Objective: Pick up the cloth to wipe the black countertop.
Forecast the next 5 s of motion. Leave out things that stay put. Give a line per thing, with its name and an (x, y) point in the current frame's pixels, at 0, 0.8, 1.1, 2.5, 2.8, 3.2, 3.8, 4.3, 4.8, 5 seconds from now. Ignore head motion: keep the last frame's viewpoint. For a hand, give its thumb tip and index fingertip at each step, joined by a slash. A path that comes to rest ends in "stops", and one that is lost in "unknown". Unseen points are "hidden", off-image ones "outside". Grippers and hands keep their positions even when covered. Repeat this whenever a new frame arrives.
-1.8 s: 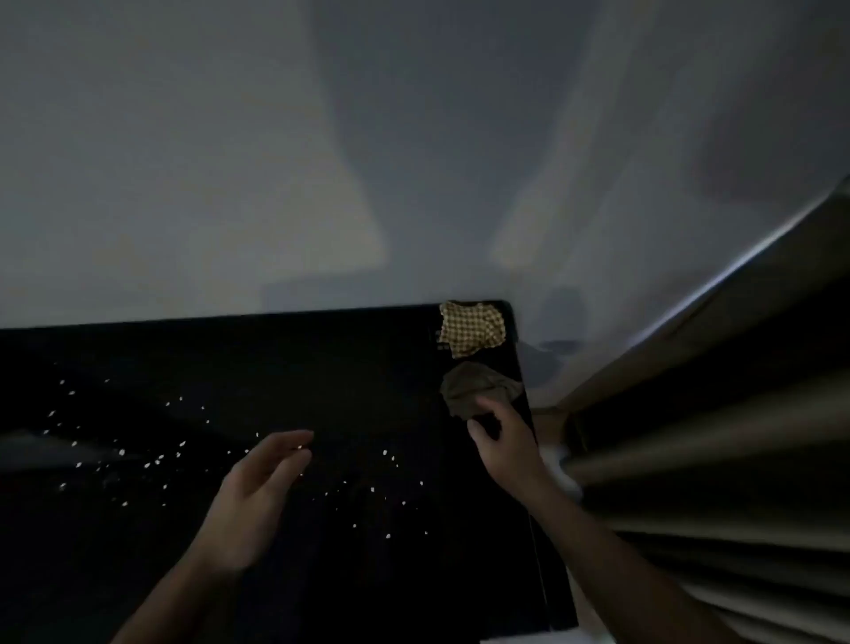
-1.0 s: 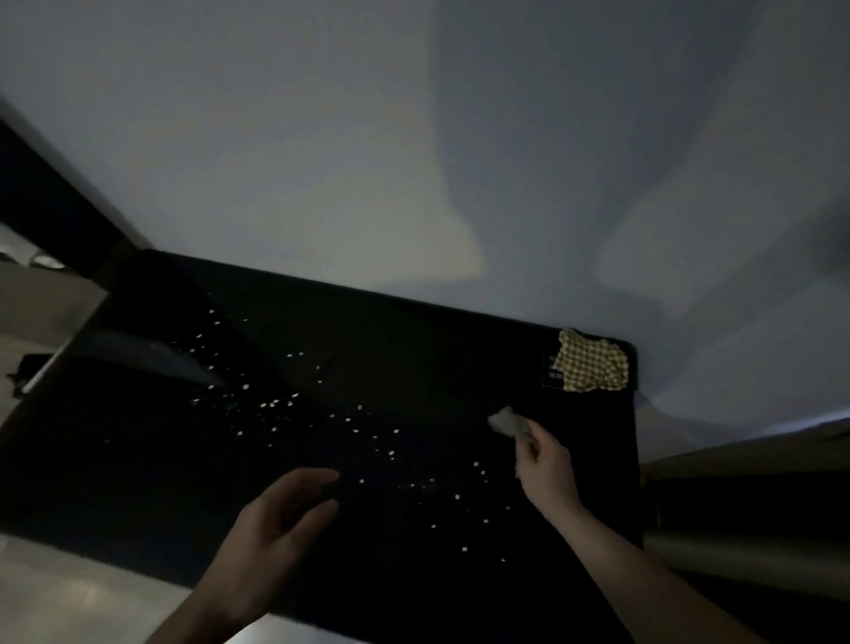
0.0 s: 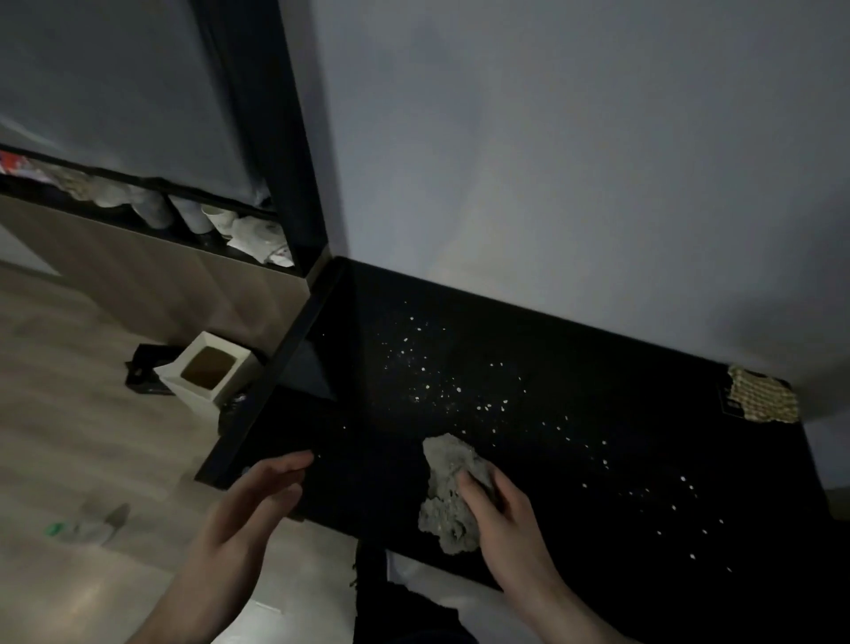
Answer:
gray cleaning cloth: (453, 491) (279, 380) (243, 352) (286, 344) (255, 390) (276, 393) (292, 423) (299, 400) (232, 463) (202, 503)
black trash bin with liner: hidden (244, 385) (244, 385) (235, 421) (201, 421) (170, 443) (163, 519) (162, 558) (204, 572) (209, 569)
left hand: (298, 490)/(321, 460) (189, 338)/(209, 331) (198, 351)/(208, 358) (198, 417)/(198, 418) (165, 413)/(160, 416) (130, 439)/(119, 443) (104, 525)/(97, 528) (110, 547)/(113, 547) (151, 559)/(153, 561) (160, 554)/(160, 556)
right hand: (460, 472)/(446, 457) (291, 387)/(292, 370) (259, 359)/(259, 347) (276, 360)/(295, 340) (244, 412)/(262, 391) (289, 407)/(297, 385) (285, 451)/(301, 425) (295, 407)/(311, 388) (235, 481)/(241, 454) (209, 522)/(214, 494)

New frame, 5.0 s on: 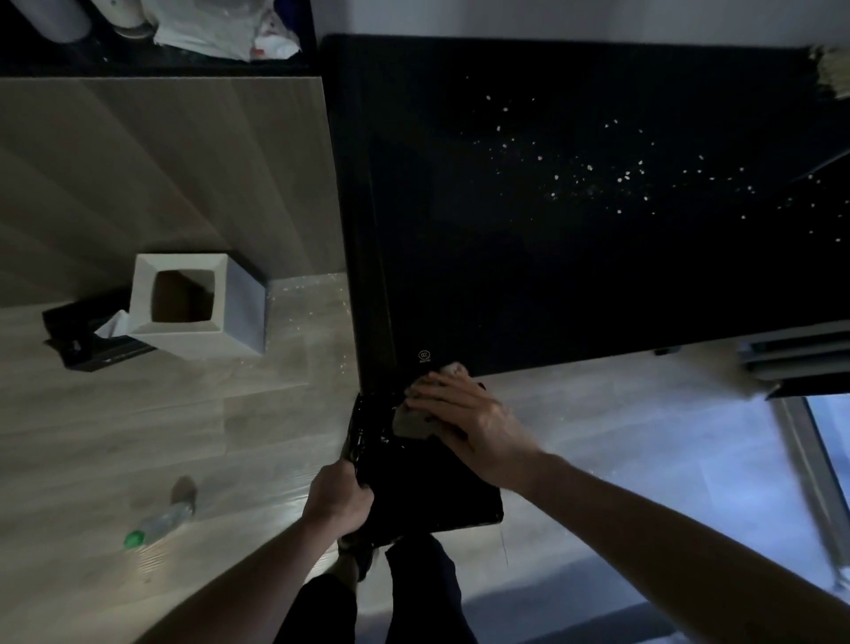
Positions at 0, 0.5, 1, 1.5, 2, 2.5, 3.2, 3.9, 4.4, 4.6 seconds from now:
gray cleaning cloth: (425, 405) (493, 255) (500, 362) (516, 196) (501, 371) (508, 216) (473, 281) (543, 286) (549, 349) (535, 246)
black trash bin with liner: (425, 467) (458, 449) (486, 435) (483, 423) (485, 434) (491, 429) (496, 431) (507, 430) stops
left hand: (358, 485)/(352, 487) (397, 476)/(392, 489) (432, 461)/(434, 472) (427, 446)/(427, 463) (433, 452)/(430, 470) (431, 456)/(428, 472) (434, 462)/(430, 476) (445, 457)/(445, 471) stops
right hand: (434, 422)/(413, 394) (492, 268)/(481, 245) (515, 378)/(487, 355) (515, 205)/(509, 188) (521, 399)/(491, 365) (525, 234)/(511, 196) (482, 305)/(464, 284) (559, 304)/(545, 281) (566, 349)/(540, 327) (560, 247)/(541, 225)

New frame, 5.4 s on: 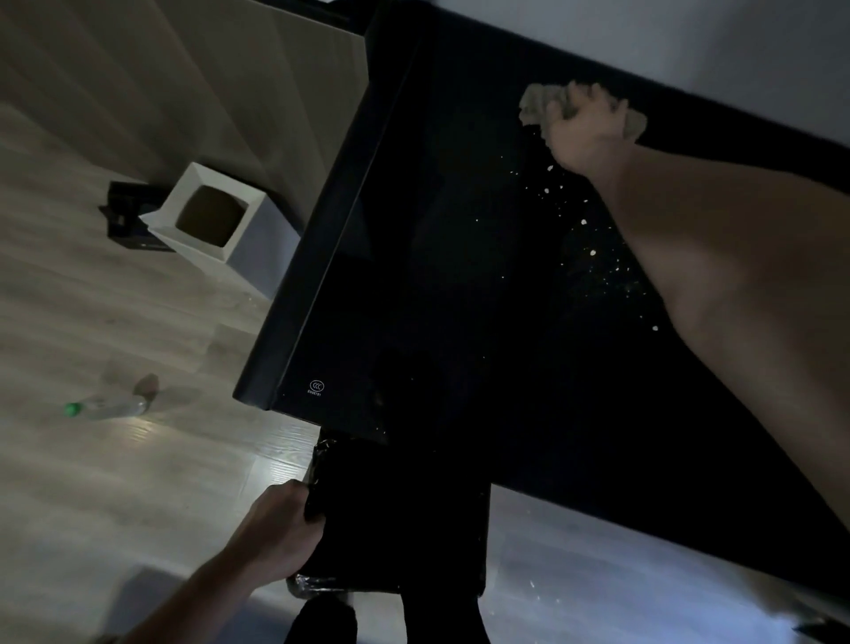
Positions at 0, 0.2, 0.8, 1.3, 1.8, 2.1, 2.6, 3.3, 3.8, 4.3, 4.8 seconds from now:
gray cleaning cloth: (574, 113) (565, 118) (440, 285) (525, 64) (496, 162) (436, 317) (478, 259) (368, 450) (485, 315) (399, 486) (581, 303)
black trash bin with liner: (397, 514) (394, 512) (384, 521) (386, 507) (402, 509) (399, 528) (380, 523) (385, 522) (388, 513) (380, 520) (405, 528)
left hand: (318, 511)/(298, 527) (313, 508)/(294, 524) (301, 520)/(279, 533) (309, 501)/(286, 515) (323, 501)/(304, 514) (319, 529)/(294, 543) (296, 531)/(275, 545) (312, 520)/(290, 539) (305, 508)/(287, 528) (307, 513)/(285, 527) (325, 511)/(306, 527)
right hand: (552, 99)/(574, 86) (533, 117)/(541, 91) (444, 312)/(424, 278) (534, 82)/(538, 58) (473, 192)/(479, 155) (433, 354)/(422, 320) (470, 279)/(471, 247) (383, 465)/(360, 434) (451, 335)/(451, 301) (423, 508)/(387, 490) (551, 317)/(562, 280)

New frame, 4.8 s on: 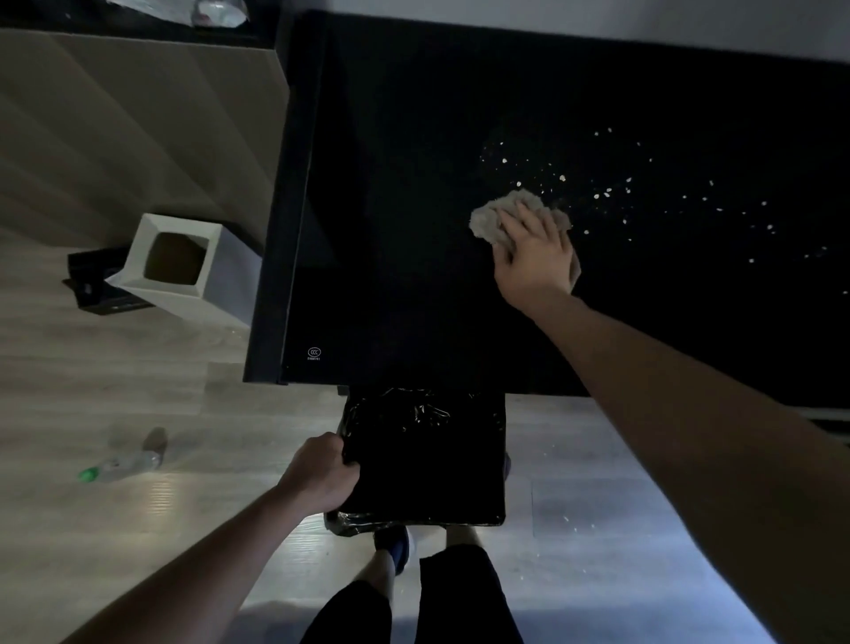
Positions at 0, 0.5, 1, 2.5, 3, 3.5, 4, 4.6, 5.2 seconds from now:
gray cleaning cloth: (518, 226) (466, 401) (533, 117) (527, 234) (508, 399) (576, 257) (496, 401) (632, 202) (614, 368)
black trash bin with liner: (424, 457) (442, 456) (486, 443) (492, 462) (493, 464) (508, 455) (502, 460) (549, 448) (578, 448)
left hand: (351, 462)/(337, 477) (373, 461)/(364, 473) (415, 466)/(409, 477) (420, 480)/(412, 494) (424, 484)/(418, 498) (437, 475)/(434, 487) (435, 474)/(431, 487) (484, 467)/(484, 480) (517, 466)/(519, 480)
right hand: (497, 245)/(498, 212) (487, 416)/(453, 402) (546, 134)/(532, 106) (537, 255)/(520, 232) (521, 426)/(484, 417) (595, 281)/(573, 254) (524, 428)/(487, 413) (653, 211)/(631, 187) (612, 396)/(568, 382)

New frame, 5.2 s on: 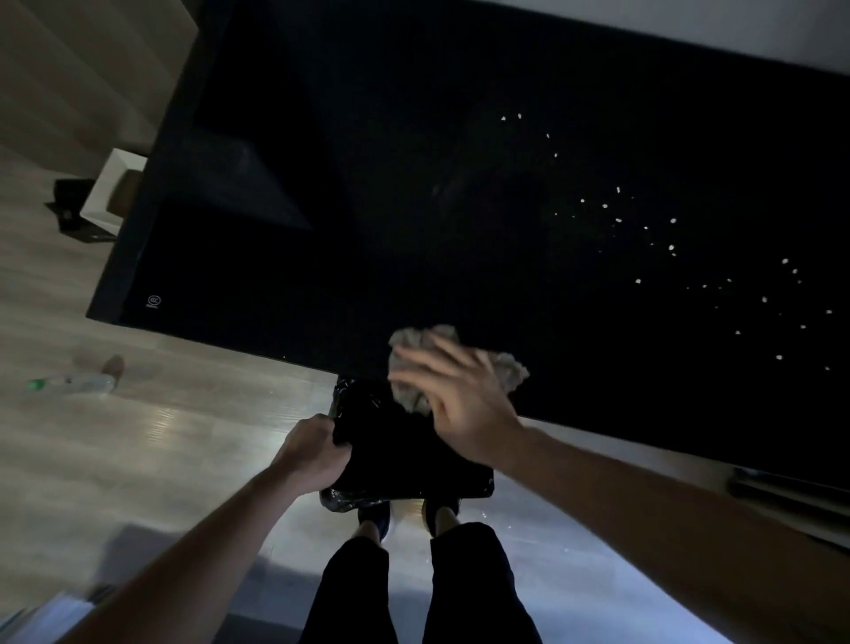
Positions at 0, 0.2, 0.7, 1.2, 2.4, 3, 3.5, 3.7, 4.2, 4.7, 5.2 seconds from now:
gray cleaning cloth: (445, 367) (397, 359) (485, 147) (377, 383) (411, 363) (578, 136) (438, 180) (407, 265) (416, 364) (469, 353) (608, 261)
black trash bin with liner: (409, 441) (405, 446) (403, 442) (398, 446) (387, 444) (385, 430) (388, 428) (383, 436) (386, 453) (421, 453) (488, 460)
left hand: (341, 445)/(333, 458) (336, 448)/(325, 463) (331, 446)/(318, 460) (330, 445)/(316, 455) (319, 434)/(305, 443) (314, 426)/(303, 435) (318, 431)/(304, 446) (315, 439)/(301, 452) (317, 453)/(301, 464) (350, 454)/(340, 467) (416, 469)/(411, 479)
right hand: (437, 394)/(391, 371) (435, 374)/(398, 352) (487, 169)/(482, 144) (396, 408)/(365, 387) (440, 381)/(417, 352) (555, 152)/(575, 113) (431, 204)/(415, 176) (401, 293)/(376, 264) (448, 385)/(417, 362) (492, 385)/(460, 353) (639, 294)/(618, 255)

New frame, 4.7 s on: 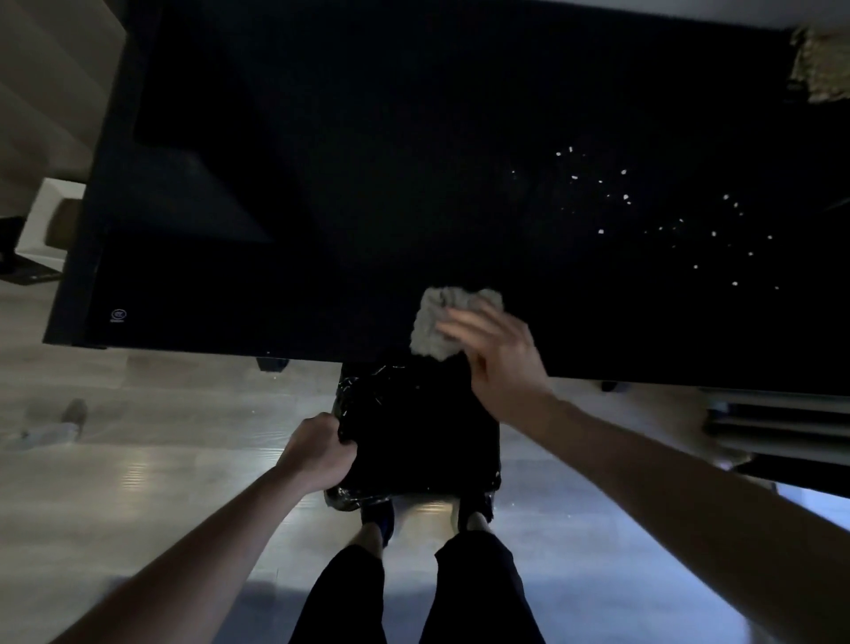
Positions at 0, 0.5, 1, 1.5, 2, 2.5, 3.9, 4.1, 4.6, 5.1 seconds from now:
gray cleaning cloth: (450, 320) (568, 210) (589, 133) (492, 322) (600, 202) (530, 354) (606, 279) (580, 330) (701, 268) (657, 194)
black trash bin with liner: (417, 430) (484, 425) (515, 423) (513, 430) (520, 432) (519, 435) (521, 440) (542, 440) (595, 433) (583, 437)
left hand: (346, 444)/(338, 458) (415, 447)/(412, 456) (449, 444)/(450, 453) (449, 447)/(448, 461) (454, 454)/(454, 467) (452, 450)/(452, 464) (453, 449)/(452, 463) (476, 451)/(474, 463) (531, 451)/(537, 462) (523, 457)/(522, 470)
right hand: (477, 348)/(442, 322) (601, 238)/(576, 203) (582, 161)/(576, 126) (512, 346)/(480, 328) (614, 224)/(599, 190) (547, 372)/(519, 348) (617, 305)/(600, 277) (598, 363)/(577, 337) (706, 298)/(693, 261) (643, 219)/(641, 184)

